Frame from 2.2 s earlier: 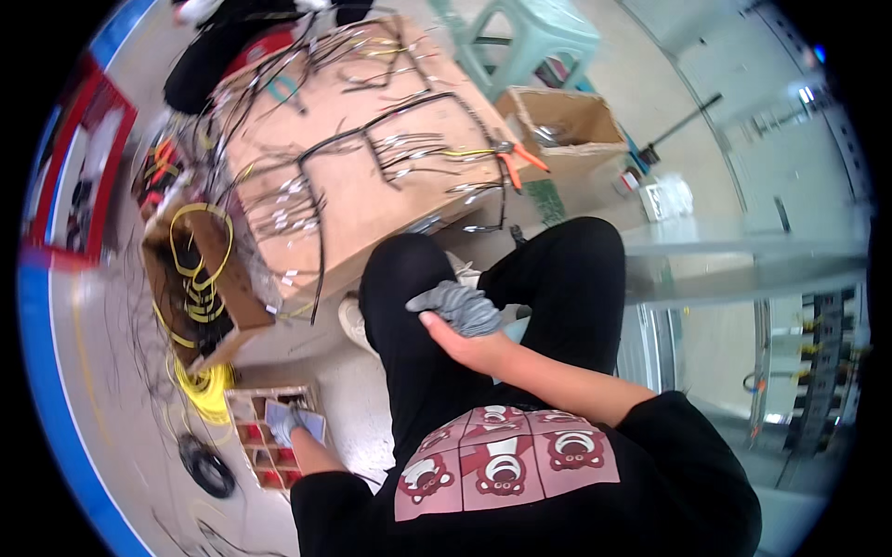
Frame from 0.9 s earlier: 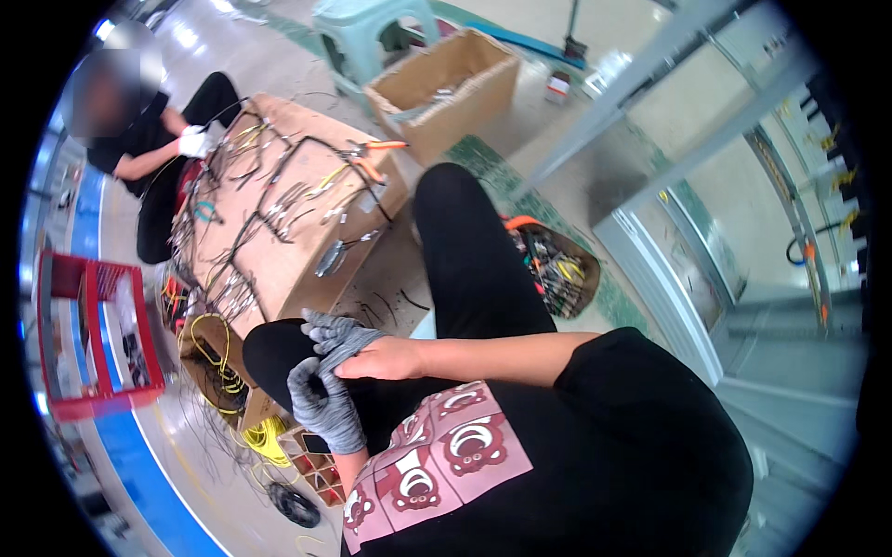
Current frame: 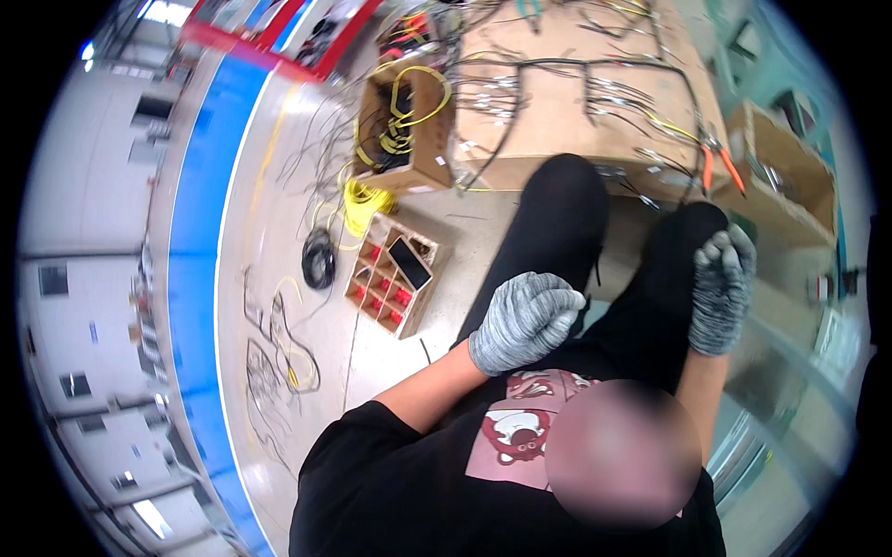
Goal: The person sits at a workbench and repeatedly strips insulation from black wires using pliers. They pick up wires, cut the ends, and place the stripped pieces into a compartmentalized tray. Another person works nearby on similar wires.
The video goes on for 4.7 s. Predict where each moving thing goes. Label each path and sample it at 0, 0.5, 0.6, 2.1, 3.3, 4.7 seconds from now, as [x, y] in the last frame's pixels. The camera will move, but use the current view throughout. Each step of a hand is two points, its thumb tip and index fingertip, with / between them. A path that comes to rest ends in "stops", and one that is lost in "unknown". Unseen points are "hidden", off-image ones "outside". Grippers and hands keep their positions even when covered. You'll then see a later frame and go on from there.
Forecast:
left hand: [568, 310]/[575, 301] [436, 315]/[422, 306] [436, 316]/[420, 307] [421, 318]/[408, 306] [409, 316]/[408, 310] [407, 317]/[406, 314]
right hand: [735, 253]/[734, 228] [751, 221]/[748, 201] [751, 219]/[747, 199] [725, 257]/[723, 242] [702, 229]/[698, 214] [708, 227]/[705, 211]

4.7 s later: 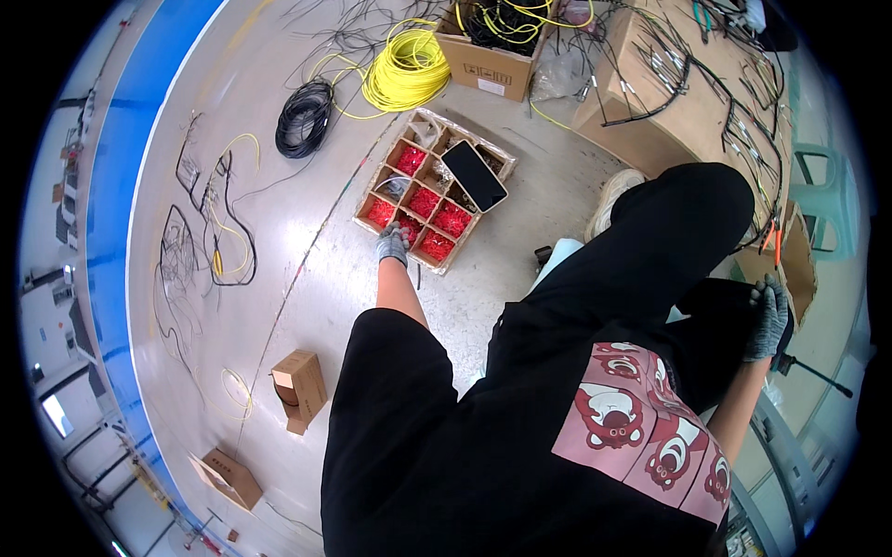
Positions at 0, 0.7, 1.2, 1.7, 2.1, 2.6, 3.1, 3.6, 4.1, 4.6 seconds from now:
red ring terminal: hidden hidden hidden hidden hidden hidden [569, 158] [788, 252] [800, 243] [808, 237]
left hand: [397, 226]/[396, 220] [404, 228]/[399, 222] [406, 225]/[398, 224] [384, 215]/[382, 216] [382, 216]/[380, 216] [381, 216]/[379, 218] [554, 156]/[555, 157] [790, 247]/[780, 249] [744, 189]/[742, 194] [774, 197]/[773, 197]
right hand: [767, 289]/[768, 276] [772, 274]/[773, 262] [774, 269]/[772, 257] [775, 282]/[774, 271] [786, 318]/[787, 309] [784, 294]/[785, 284] [764, 229]/[757, 210] [796, 252]/[792, 248] [821, 243]/[818, 242] [813, 237]/[811, 236]

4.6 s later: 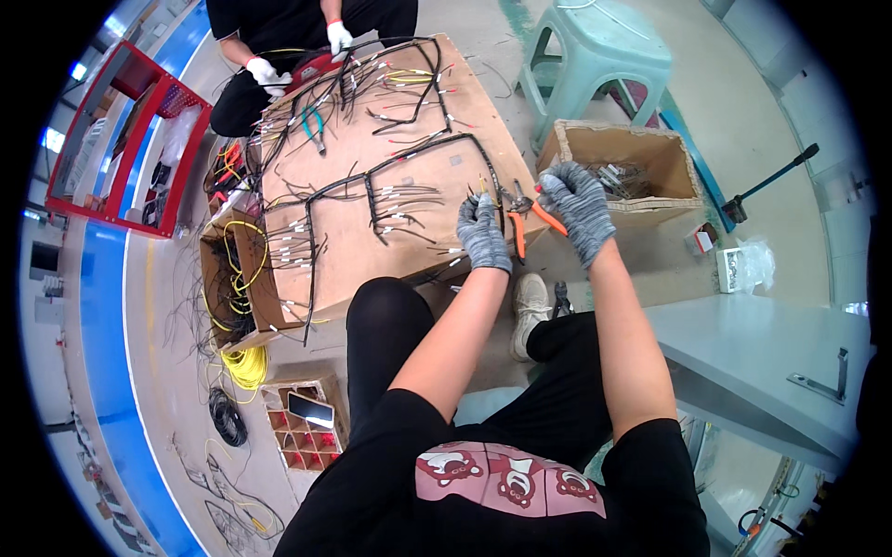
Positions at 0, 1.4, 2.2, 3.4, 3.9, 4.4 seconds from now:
black crimping pliers with red handles: [562, 298] [562, 298] [562, 298] [562, 310] [559, 310] [609, 264]
yellow wire branch of black harness: [484, 192] [521, 184] [516, 183] [499, 200] [501, 199] [503, 192]
red ring terminal: [538, 188] [537, 178] [530, 171] [483, 175] [489, 183] [509, 183]
left hand: [483, 194]/[484, 195] [530, 187]/[527, 185] [525, 178]/[523, 179] [484, 182]/[485, 181] [492, 187]/[491, 191] [505, 190]/[504, 191]
right hand: [544, 178]/[543, 179] [541, 166]/[543, 167] [536, 191]/[549, 179] [549, 333]/[573, 321] [555, 336]/[575, 320] [596, 294]/[606, 267]

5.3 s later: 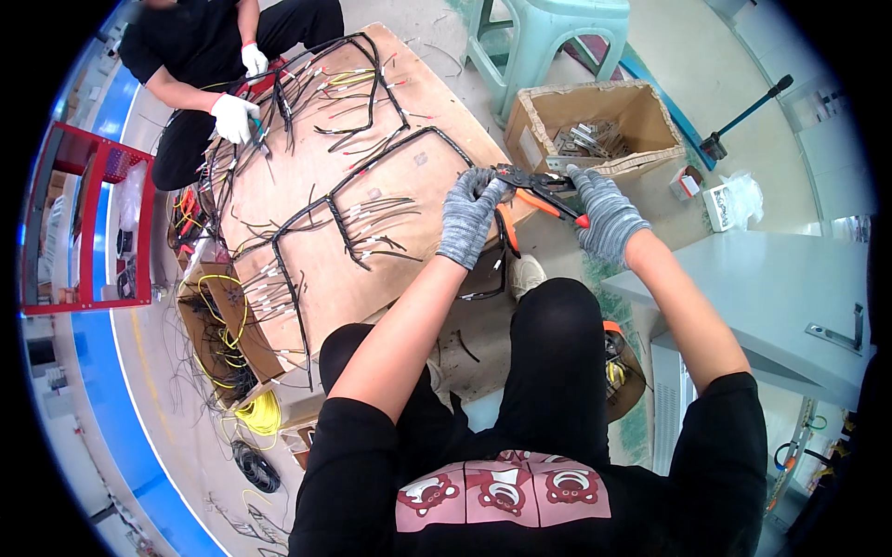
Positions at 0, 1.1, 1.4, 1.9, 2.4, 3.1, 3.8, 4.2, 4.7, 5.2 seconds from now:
black crimping pliers with red handles: [541, 189] [527, 193] [569, 150] [500, 148] [470, 156] [543, 130] [536, 142] [533, 143] [528, 151] [518, 148]
yellow wire branch of black harness: [489, 191] [475, 188] [474, 186] [484, 198] [489, 196] [495, 184] [504, 184] [511, 189] [514, 196] [513, 197]
red ring terminal: hidden hidden [476, 169] [478, 189] [483, 183] [500, 168] [509, 174] [497, 187] [501, 192] [504, 196]
red ring terminal: hidden hidden hidden hidden hidden [525, 161] [524, 168] [525, 171] [528, 184] [528, 185]
left hand: [500, 182]/[498, 179] [487, 182]/[485, 176] [472, 176]/[474, 165] [451, 173]/[480, 164] [459, 170]/[482, 163] [497, 176]/[500, 173] [511, 183]/[509, 185] [516, 188]/[508, 193] [520, 192]/[506, 190] [523, 195]/[514, 189]
right hand: [585, 220]/[580, 169] [565, 214]/[557, 191] [562, 179]/[566, 172] [497, 190]/[501, 175] [493, 184]/[499, 166] [531, 155]/[534, 156] [532, 166]/[530, 160] [537, 168]/[539, 161] stops

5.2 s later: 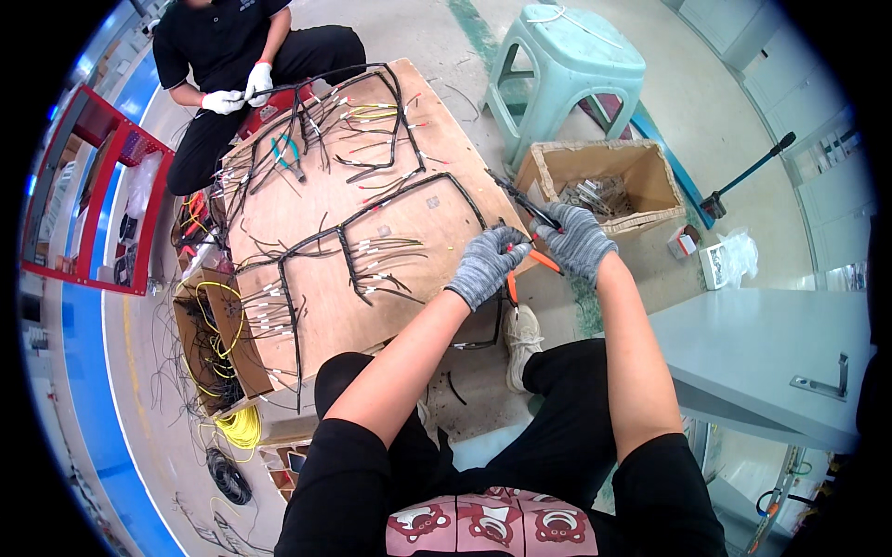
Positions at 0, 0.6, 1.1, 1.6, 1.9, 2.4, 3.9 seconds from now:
black crimping pliers with red handles: [528, 205] [562, 185] [636, 436] [573, 472] [607, 278] [543, 247] [569, 230]
yellow wire branch of black harness: [517, 249] [510, 243] [498, 238] [497, 237] [492, 238] [495, 244] [478, 245]
red ring terminal: [509, 248] [499, 241] [489, 243] [484, 245] [484, 247] [491, 244] [463, 255]
red ring terminal: [532, 240] [522, 229] [508, 224] [505, 223] [500, 223] hidden [484, 227]
left hand: [527, 248]/[519, 242] [521, 242]/[520, 242] [508, 238]/[508, 238] [501, 235]/[502, 235] [502, 239]/[503, 239] [507, 243]/[505, 241] [484, 235]/[482, 231]
right hand: [541, 229]/[543, 223] [570, 212]/[576, 200] [638, 473]/[641, 457] [560, 516]/[553, 464] [621, 322]/[625, 270] [583, 276]/[577, 230] [576, 251]/[577, 241]

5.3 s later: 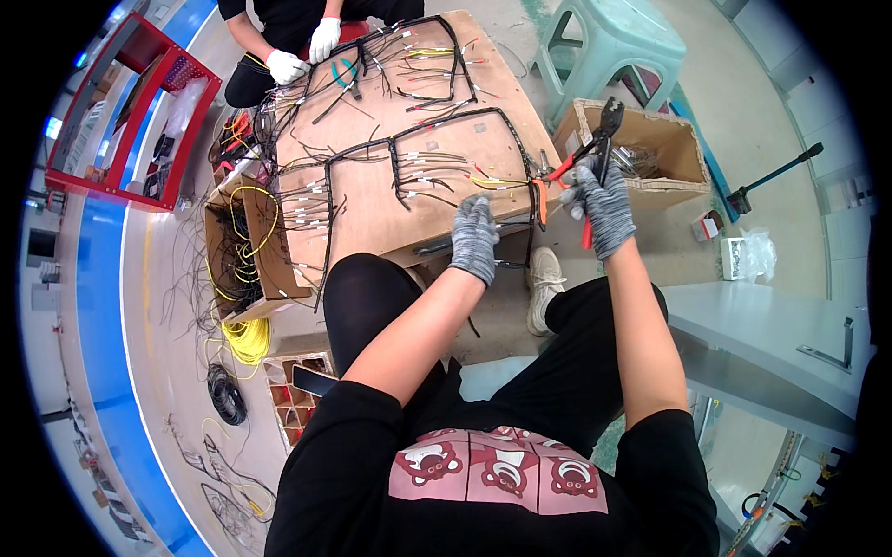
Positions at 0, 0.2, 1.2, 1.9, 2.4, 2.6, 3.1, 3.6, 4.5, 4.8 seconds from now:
black crimping pliers with red handles: [596, 149] [605, 152] [575, 142] [564, 152] [596, 152] [600, 285] [561, 381] [569, 190] stops
red ring terminal: hidden hidden [560, 172] [552, 177] [541, 171] [533, 167] [531, 165] [534, 170] hidden hidden
left hand: [486, 199]/[489, 195] [481, 199]/[473, 190] [545, 182]/[545, 178] [546, 181]/[545, 176] [539, 175]/[539, 174] [533, 172]/[535, 170] [530, 171]/[532, 170] [532, 176]/[534, 172] [535, 175]/[536, 172] [527, 175]/[528, 171]
right hand: [578, 168]/[577, 164] [586, 167]/[587, 163] [563, 158]/[566, 165] [555, 165]/[563, 163] [592, 181]/[603, 165] [608, 305]/[608, 277] [556, 425]/[540, 388] [602, 227]/[608, 183] [598, 214]/[594, 196] [597, 207]/[593, 188]

